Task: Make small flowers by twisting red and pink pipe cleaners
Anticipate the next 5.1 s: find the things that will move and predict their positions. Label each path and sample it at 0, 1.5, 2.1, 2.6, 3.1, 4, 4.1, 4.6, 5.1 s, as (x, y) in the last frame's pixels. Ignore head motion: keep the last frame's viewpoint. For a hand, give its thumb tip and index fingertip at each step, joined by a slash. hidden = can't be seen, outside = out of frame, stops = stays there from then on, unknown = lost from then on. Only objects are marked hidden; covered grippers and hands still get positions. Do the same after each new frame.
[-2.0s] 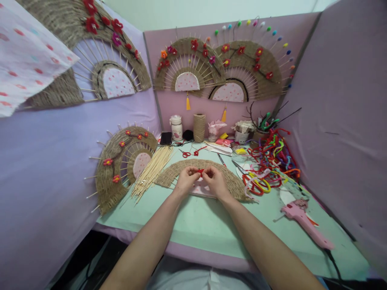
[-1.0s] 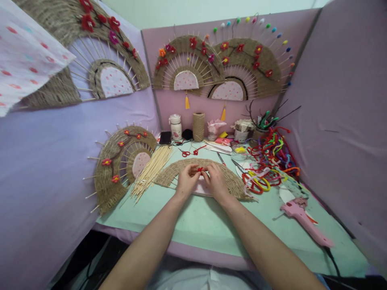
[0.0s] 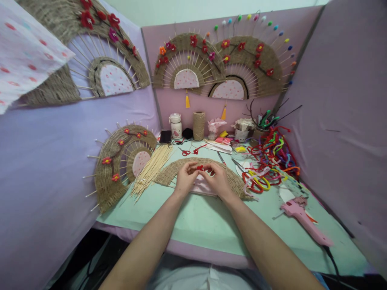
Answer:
right hand: (201, 171)/(203, 170) (204, 170)/(203, 168) (203, 172)/(203, 173) (202, 169)/(202, 171) (200, 173)/(195, 170) (203, 170)/(201, 171) (201, 171)/(199, 172) (198, 176)/(192, 172) (203, 169)/(203, 170)

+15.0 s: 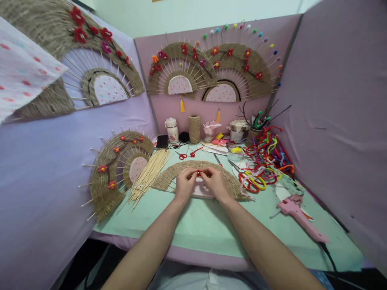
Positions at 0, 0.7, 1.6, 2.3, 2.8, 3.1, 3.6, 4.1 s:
small red pipe cleaner flower: (198, 172) (199, 174) (192, 160) (204, 150) stops
left hand: (197, 173)/(200, 171) (197, 174)/(200, 172) (196, 161)/(193, 160) (200, 158)/(199, 164) (203, 167)/(203, 172) (204, 167)/(203, 173) stops
right hand: (202, 173)/(199, 173) (204, 174)/(200, 174) (208, 167)/(202, 166) (205, 169)/(198, 168) (263, 143)/(262, 148) (281, 130)/(283, 127) (275, 134)/(278, 136) (275, 135)/(283, 139)

